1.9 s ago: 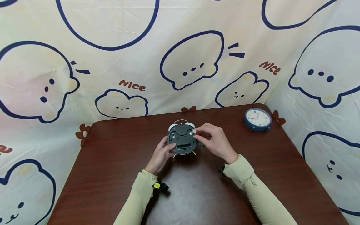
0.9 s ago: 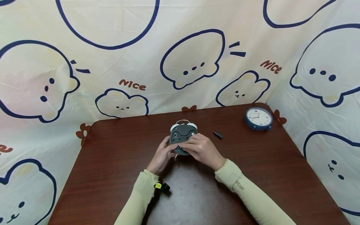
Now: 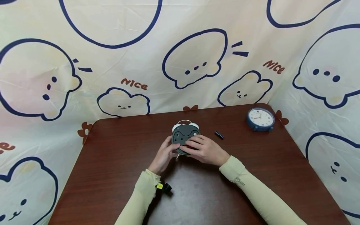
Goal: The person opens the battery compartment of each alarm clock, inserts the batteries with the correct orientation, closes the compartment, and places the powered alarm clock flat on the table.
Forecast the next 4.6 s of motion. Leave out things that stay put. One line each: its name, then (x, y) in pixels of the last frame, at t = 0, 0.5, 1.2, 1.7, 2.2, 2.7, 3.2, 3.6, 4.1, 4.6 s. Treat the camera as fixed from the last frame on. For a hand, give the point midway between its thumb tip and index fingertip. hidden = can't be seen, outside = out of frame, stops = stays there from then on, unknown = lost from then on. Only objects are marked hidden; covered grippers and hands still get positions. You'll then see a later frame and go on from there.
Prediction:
right hand: (180, 151) (184, 151) (183, 152) (182, 151) (182, 151) (199, 128) (198, 140) stops

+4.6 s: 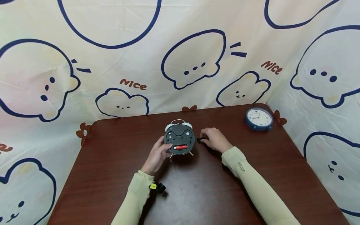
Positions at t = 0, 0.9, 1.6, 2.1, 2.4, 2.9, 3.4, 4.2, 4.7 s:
dark gray battery cover: (200, 139) (201, 132) (201, 131) (202, 132) (200, 133) (198, 136) (197, 137) stops

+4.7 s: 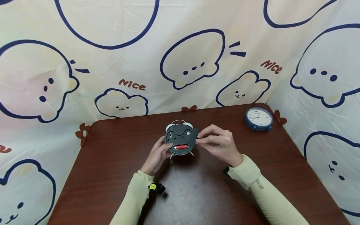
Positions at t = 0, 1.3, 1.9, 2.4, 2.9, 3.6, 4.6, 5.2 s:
dark gray battery cover: (193, 137) (180, 148) (181, 147) (180, 147) (178, 148) (178, 147) (178, 146) (182, 148)
right hand: (194, 143) (180, 152) (180, 151) (180, 151) (179, 152) (179, 151) (178, 149) (176, 145)

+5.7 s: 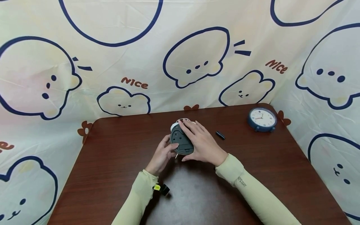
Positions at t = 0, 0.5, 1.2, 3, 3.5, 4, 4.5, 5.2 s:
right hand: (178, 141) (179, 140) (178, 138) (181, 142) (186, 132) (181, 133) (186, 132) (190, 130)

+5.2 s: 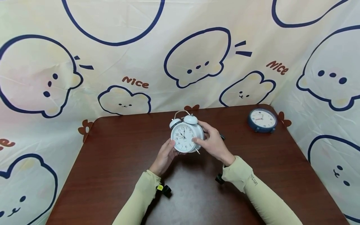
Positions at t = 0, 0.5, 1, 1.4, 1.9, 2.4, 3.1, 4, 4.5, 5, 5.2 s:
white twin-bell alarm clock: (186, 136) (185, 136) (186, 136) (188, 134) (187, 136) (186, 136) (185, 136) (175, 130) (161, 126) (150, 123) (145, 122)
left hand: (174, 138) (172, 140) (172, 140) (172, 136) (175, 138) (174, 139) (174, 138) (162, 130) (148, 126) (136, 122) (132, 121)
right hand: (190, 130) (190, 129) (191, 132) (193, 131) (192, 132) (191, 132) (190, 133) (180, 129) (166, 129) (155, 125) (149, 125)

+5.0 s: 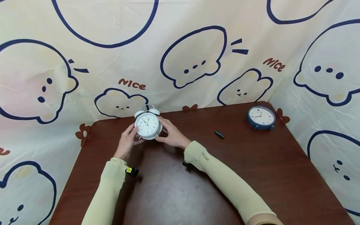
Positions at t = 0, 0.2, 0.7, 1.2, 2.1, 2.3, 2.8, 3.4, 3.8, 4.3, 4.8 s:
white twin-bell alarm clock: (148, 124) (143, 124) (135, 127) (135, 131) (135, 134) (134, 134) (136, 133) (130, 132) stops
left hand: (134, 124) (129, 124) (121, 126) (120, 129) (121, 132) (125, 131) (129, 132) (124, 132) (125, 129) (157, 126) (185, 123)
right hand: (153, 127) (147, 127) (139, 129) (138, 132) (137, 134) (137, 135) (140, 136) (148, 133) (156, 129) (175, 123) (208, 113)

